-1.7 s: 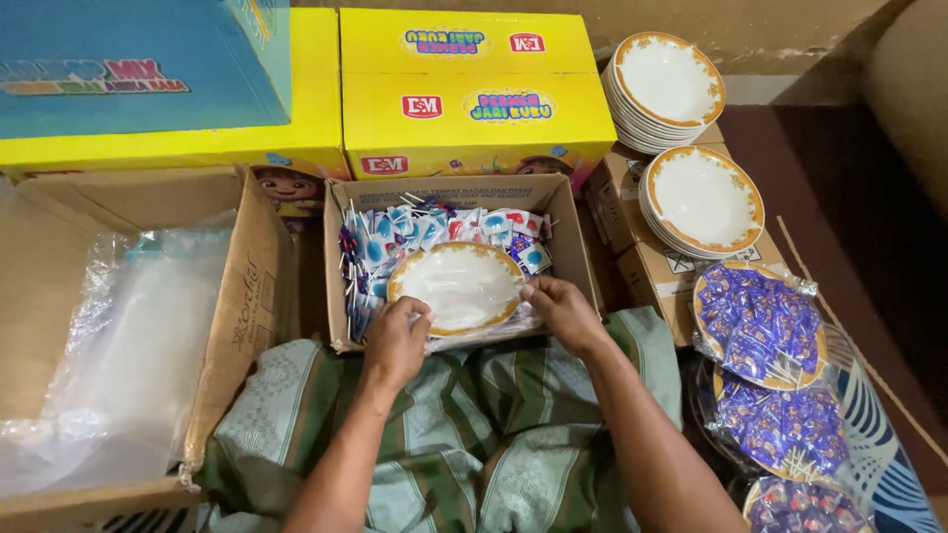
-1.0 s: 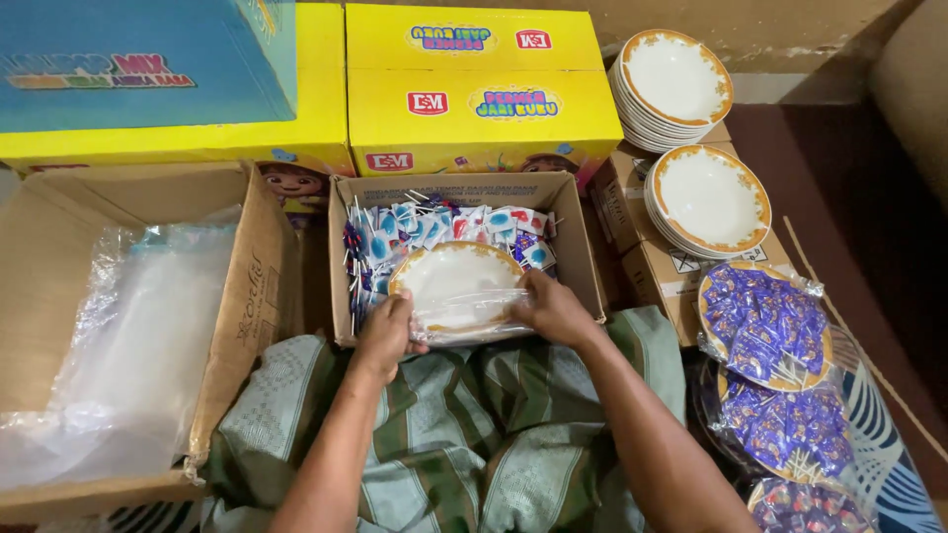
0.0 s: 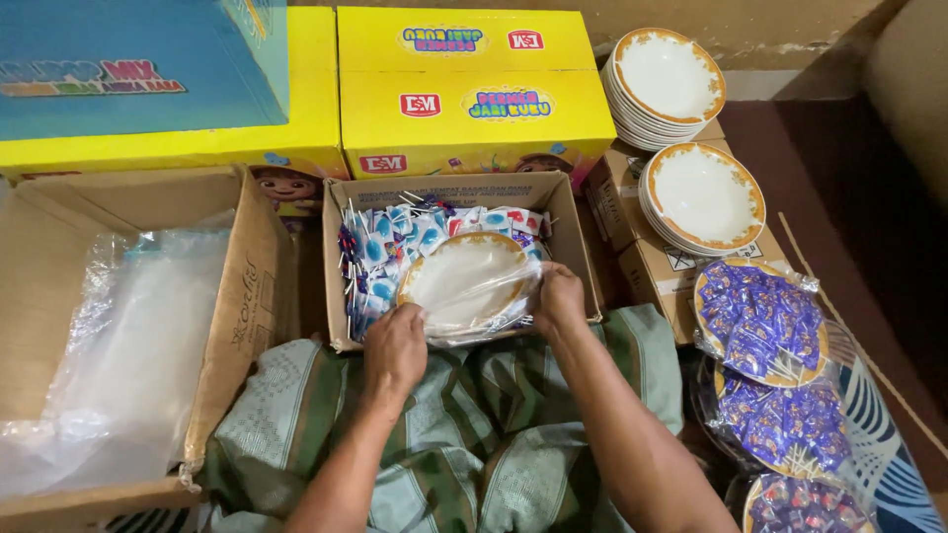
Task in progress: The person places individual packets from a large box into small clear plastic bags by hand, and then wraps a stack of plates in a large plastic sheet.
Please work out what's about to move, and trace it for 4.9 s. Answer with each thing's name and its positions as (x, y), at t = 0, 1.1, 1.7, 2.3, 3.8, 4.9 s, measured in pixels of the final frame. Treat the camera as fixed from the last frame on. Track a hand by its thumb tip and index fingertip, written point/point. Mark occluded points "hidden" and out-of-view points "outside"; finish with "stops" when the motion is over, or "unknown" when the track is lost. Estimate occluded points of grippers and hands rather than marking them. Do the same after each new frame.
white plate with gold floral rim: (467, 283) (487, 177) (462, 84) stops
clear plastic bag: (472, 298) (485, 194) (462, 102) (459, 96) (475, 101) (468, 89)
left hand: (421, 311)/(424, 318) (403, 159)/(410, 180) (398, 114)/(400, 116) (437, 121)/(431, 122) (442, 164)/(435, 152) (438, 143)/(408, 121)
right hand: (545, 271)/(540, 265) (577, 152)/(559, 185) (525, 101)/(512, 127) (525, 75)/(516, 85) (552, 128)/(556, 102) (532, 101)/(559, 94)

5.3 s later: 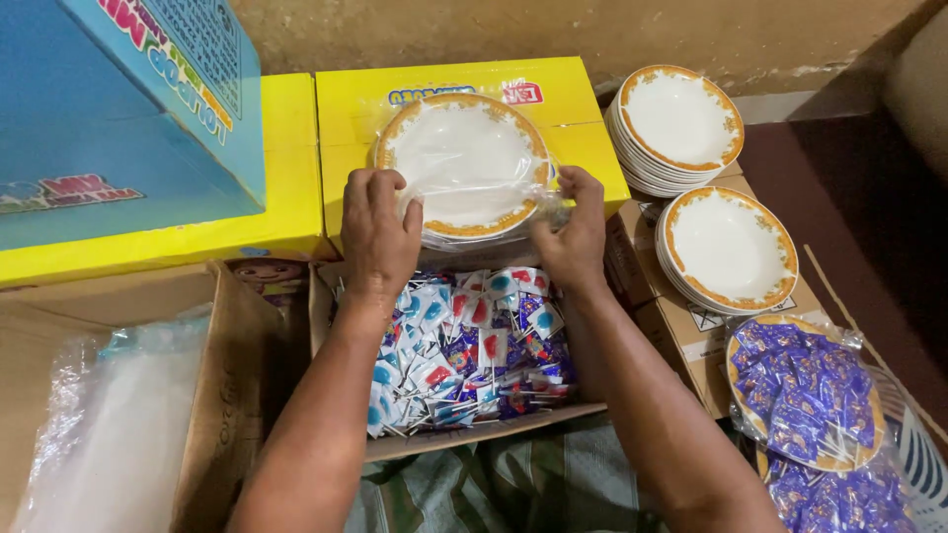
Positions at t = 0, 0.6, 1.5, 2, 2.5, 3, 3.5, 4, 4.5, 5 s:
left hand: (416, 200)/(401, 188) (412, 185)/(387, 188) (403, 370)/(383, 356) (429, 346)/(402, 309) (430, 376)/(438, 362) (440, 387)/(429, 368) (434, 382)/(441, 370) (443, 383)/(446, 375) (433, 403)/(434, 380) (425, 391)/(412, 377)
right hand: (543, 219)/(563, 169) (523, 178)/(541, 174) (513, 361)/(513, 355) (513, 367)/(515, 362) (511, 362)/(510, 357) (477, 388)/(482, 376) (468, 387)/(475, 386) (487, 374)/(485, 373) (490, 384)/(495, 373) (466, 386)/(468, 355)

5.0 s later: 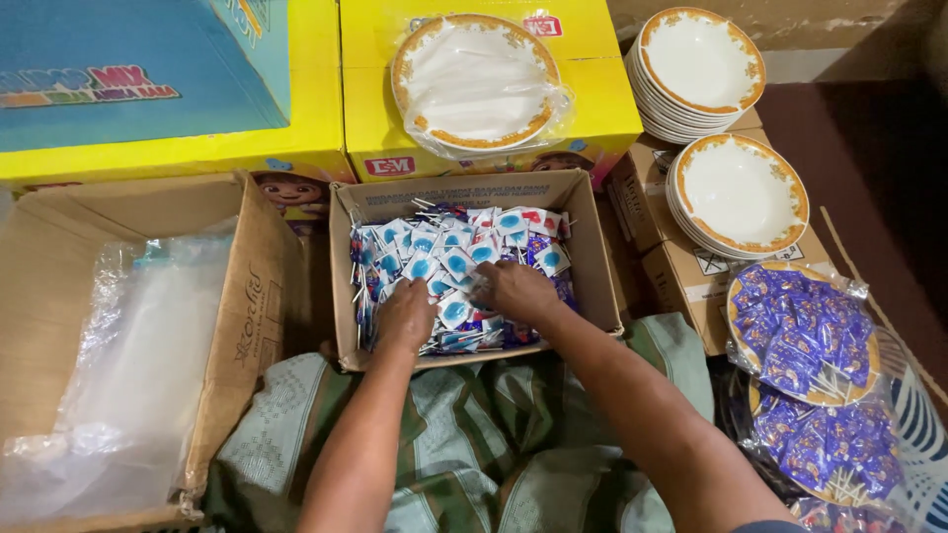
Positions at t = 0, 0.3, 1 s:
left hand: (436, 309)/(424, 296) (412, 292)/(392, 285) (428, 310)/(426, 310)
right hand: (475, 302)/(478, 274) (486, 288)/(494, 282) (536, 288)/(533, 288)

